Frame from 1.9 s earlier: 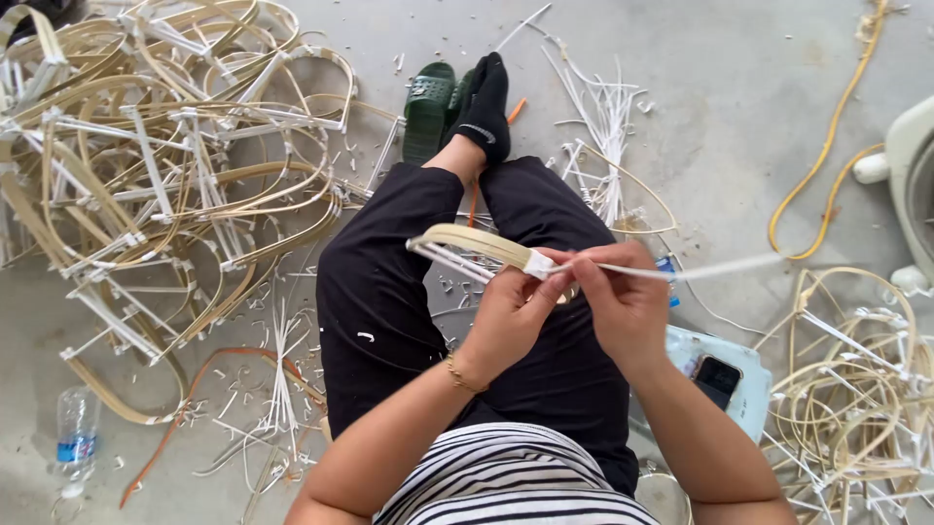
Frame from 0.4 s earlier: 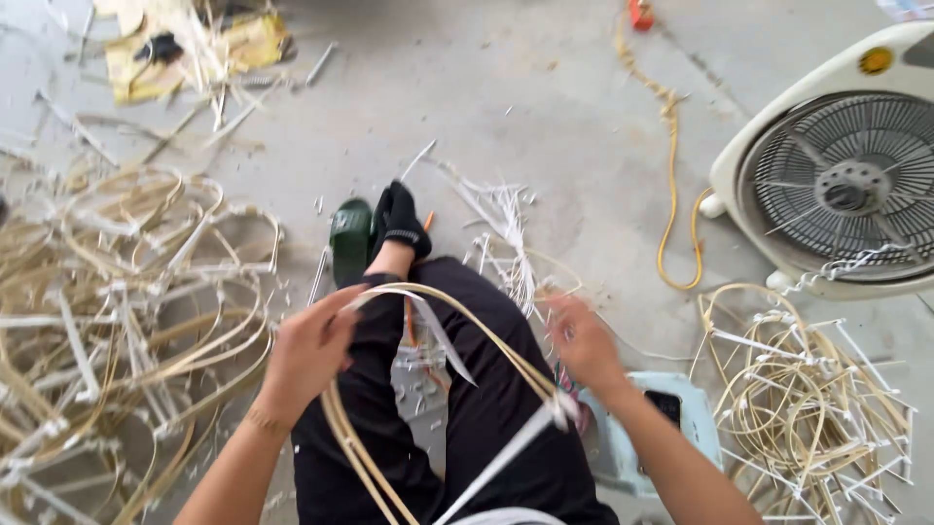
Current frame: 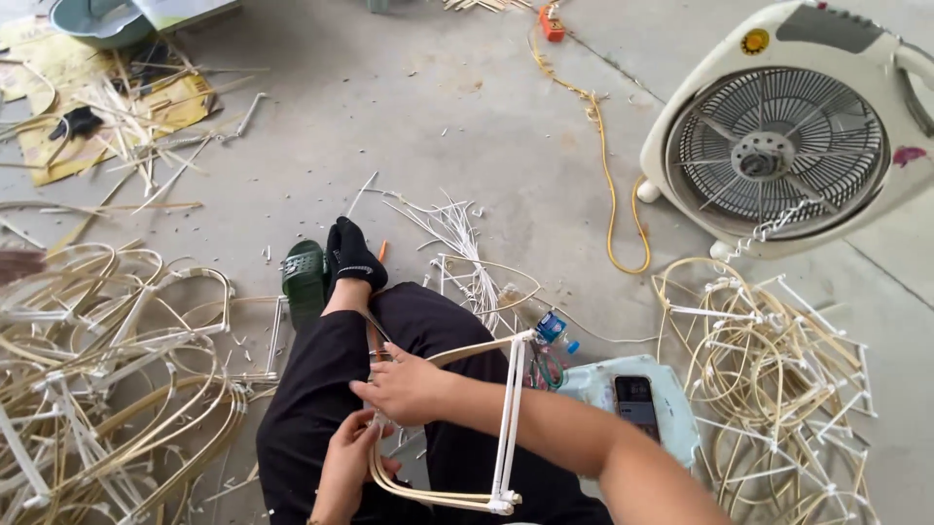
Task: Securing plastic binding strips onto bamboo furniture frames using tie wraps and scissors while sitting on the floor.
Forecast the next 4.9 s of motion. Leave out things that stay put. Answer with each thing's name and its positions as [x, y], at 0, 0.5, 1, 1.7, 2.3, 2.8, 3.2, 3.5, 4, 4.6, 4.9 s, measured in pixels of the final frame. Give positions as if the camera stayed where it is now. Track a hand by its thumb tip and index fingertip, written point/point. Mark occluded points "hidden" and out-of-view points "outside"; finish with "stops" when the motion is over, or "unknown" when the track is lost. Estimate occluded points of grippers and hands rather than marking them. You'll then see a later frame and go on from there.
U-shaped bamboo frame with white crossbars: [445, 423] [387, 396] [415, 395] [432, 381] [467, 394] [449, 384] [459, 393] [457, 387] [437, 369] [418, 370] [382, 392]
white plastic binding strip: [379, 420] [382, 368] [367, 410] [374, 393] [392, 414] [382, 405] [373, 383] [371, 394] [377, 404] [377, 397] [370, 399]
left hand: [374, 420]/[379, 415] [353, 440]/[360, 425] [350, 412]/[361, 402] [366, 409]/[378, 399] [378, 413]/[388, 403] [361, 405]/[369, 394] [368, 404]/[375, 395] [371, 404]/[381, 396] [379, 411]/[386, 404] [373, 401]/[382, 406] [376, 403]/[382, 409]
right hand: [375, 411]/[348, 379] [413, 348]/[417, 347] [376, 419]/[373, 410] [373, 402]/[358, 393] [384, 395]/[378, 389] [403, 402]/[403, 391] [383, 385]/[381, 379] [381, 407]/[373, 399] [377, 392]/[358, 380] [366, 377]/[361, 370] [359, 403]/[355, 390]

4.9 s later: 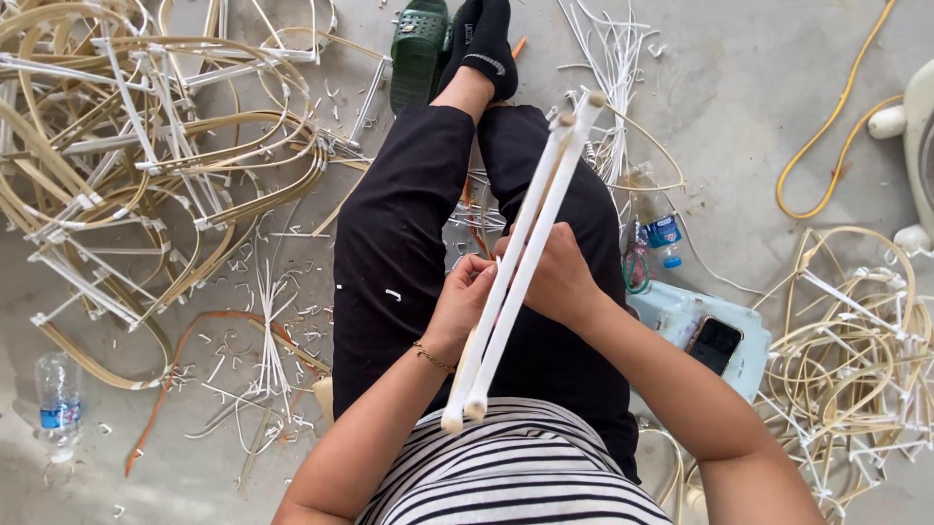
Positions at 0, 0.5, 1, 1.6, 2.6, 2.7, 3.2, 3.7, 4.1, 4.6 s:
U-shaped bamboo frame with white crossbars: [514, 262] [542, 314] [460, 286] [405, 313] [419, 218] [411, 222] [413, 224] [443, 232] [497, 151] [462, 199]
white plastic binding strip: [498, 262] [517, 274] [515, 285] [549, 314] [566, 264] [560, 258] [577, 245] [472, 206] hidden hidden
green-handled scissors: [632, 262] [632, 262] [632, 262] [632, 262] [634, 276] [633, 271] [619, 314] [575, 286] [615, 300] [597, 317]
left hand: [495, 263]/[497, 271] [493, 267]/[512, 273] [500, 280]/[521, 286] [494, 307]/[517, 312] [509, 265]/[526, 265] [505, 263]/[524, 264] [499, 227]/[541, 237] [497, 245]/[525, 243] [444, 238]/[458, 231] [418, 319]/[405, 295]
right hand: [493, 269]/[498, 256] [533, 286]/[556, 281] [525, 296]/[525, 300] [664, 282]/[648, 332] [627, 290]/[637, 267] [629, 289]/[644, 265] [599, 327]/[610, 280] [561, 297]/[573, 260] [621, 307]/[634, 293] [609, 290]/[608, 294]

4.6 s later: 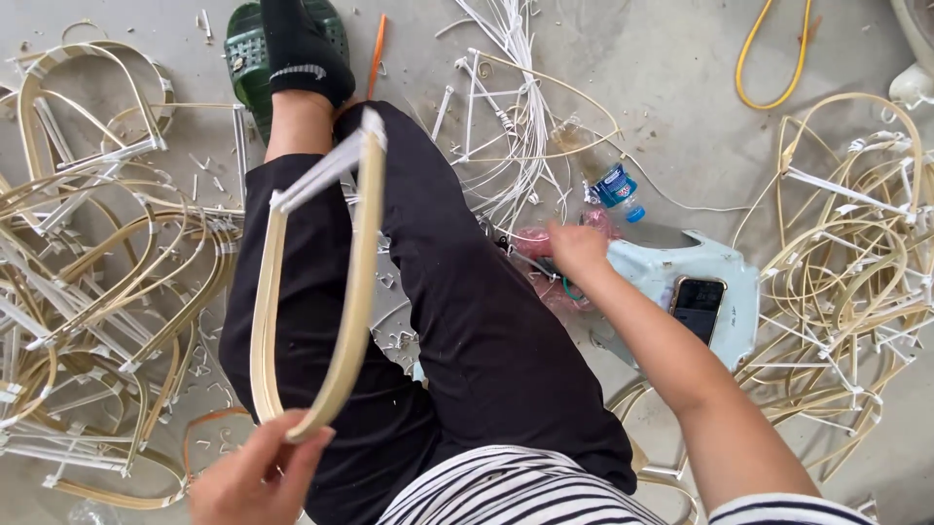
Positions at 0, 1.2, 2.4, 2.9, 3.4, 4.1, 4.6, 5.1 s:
U-shaped bamboo frame with white crossbars: [321, 277] [372, 362] [372, 362] [372, 362] [372, 362] [372, 362] [387, 352] [393, 381]
green-handled scissors: [562, 280] [578, 251] [495, 409] [563, 236] [480, 344] stops
long white plastic binding strip: hidden hidden [296, 334] [280, 262] [299, 315] [318, 355] [589, 197] [544, 245]
right hand: [565, 248]/[566, 250] [568, 262]/[568, 245] [477, 422]/[476, 362] [563, 237]/[566, 200] [449, 375]/[423, 366] [808, 221]/[811, 254] [618, 244]/[611, 235] [563, 270]/[552, 263]

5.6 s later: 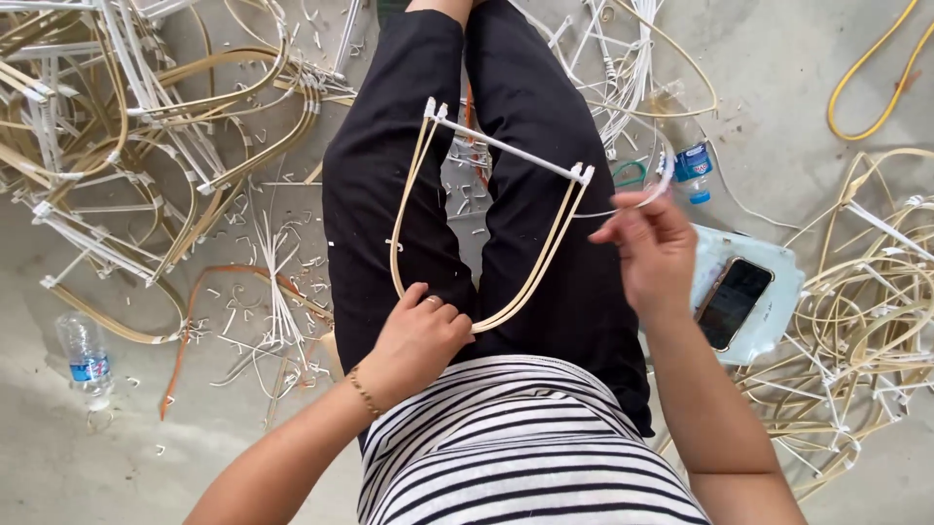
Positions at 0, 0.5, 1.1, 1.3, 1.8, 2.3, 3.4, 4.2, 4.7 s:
U-shaped bamboo frame with white crossbars: [482, 226] [464, 261] [475, 259] [492, 254] [491, 253] [487, 268] [503, 256] [498, 269] [521, 280]
long white plastic binding strip: [664, 160] [469, 138] [475, 129] [514, 112] [423, 200] [455, 138] [450, 152] [488, 348] [450, 214]
left hand: [476, 343]/[458, 330] [463, 235]/[453, 247] [478, 232]/[477, 243] [480, 230]/[475, 242] [484, 237]/[482, 242] [484, 255]/[498, 234] [487, 251]/[495, 229] [480, 268]/[494, 249] [492, 288]/[498, 256]
right hand: [627, 211]/[620, 201] [499, 213]/[490, 209] [504, 209]/[495, 206] [544, 220]/[536, 214] [494, 277]/[494, 282] [511, 227]/[520, 219] [519, 239]/[514, 233] [508, 260]/[510, 255] [486, 209]/[501, 229]

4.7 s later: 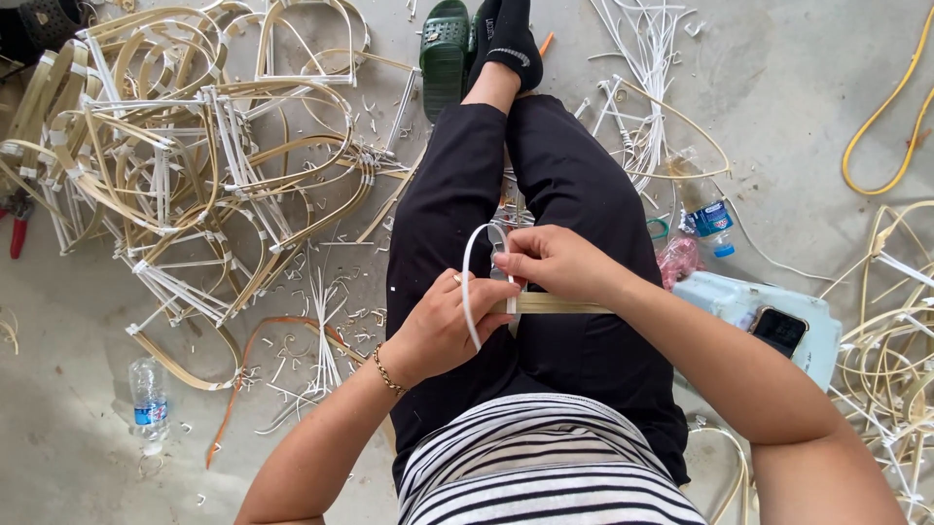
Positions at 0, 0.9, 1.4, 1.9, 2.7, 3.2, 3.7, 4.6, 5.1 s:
U-shaped bamboo frame with white crossbars: [533, 303] [519, 297] [517, 292] [532, 298] [540, 313] [510, 306] [518, 290] [539, 306] [493, 208]
long white plastic binding strip: [470, 255] [500, 298] [507, 321] [493, 366] [568, 209] [503, 322] [495, 291] [487, 289] [462, 241]
left hand: [509, 319]/[513, 288] [497, 310]/[501, 291] [500, 305]/[500, 284] [501, 311]/[507, 284] [504, 332]/[510, 309] [500, 310]/[495, 314] [496, 304]/[499, 298] [477, 300]/[509, 280] [455, 252]/[468, 238]
right hand: [502, 251]/[516, 268] [537, 291]/[541, 305] [533, 297]/[535, 292] [508, 372]/[520, 359] [560, 164]/[566, 175] [520, 312]/[526, 311] [513, 326]/[503, 328] [530, 219]/[533, 226] [526, 244]/[517, 249]

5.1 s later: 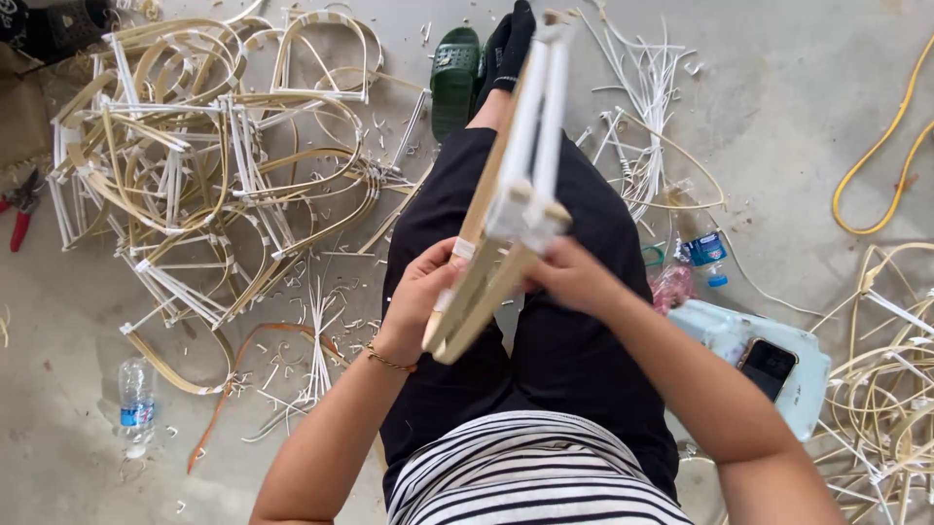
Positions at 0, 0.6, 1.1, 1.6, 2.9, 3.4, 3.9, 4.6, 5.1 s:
U-shaped bamboo frame with white crossbars: [496, 219] [439, 218] [507, 245] [517, 245] [528, 239] [556, 239] [405, 155] [414, 205] [455, 193]
long white plastic binding strip: [464, 249] [526, 222] [609, 224] [604, 239] [540, 211] [562, 176] [611, 382] [489, 273] [632, 333]
left hand: [457, 259]/[470, 246] [424, 275]/[438, 274] [463, 286]/[491, 287] [465, 287]/[490, 289] [469, 278]/[491, 277] [473, 272]/[495, 271] [421, 235]/[425, 223] [481, 243]/[494, 239] [507, 248]/[519, 248]
right hand: [526, 255]/[517, 259] [693, 235]/[696, 222] [497, 262]/[500, 246] [485, 278]/[484, 264] [489, 303]/[502, 276] [485, 304]/[496, 290] [558, 341]/[555, 331] [532, 292]/[527, 301] [659, 264]/[652, 266]

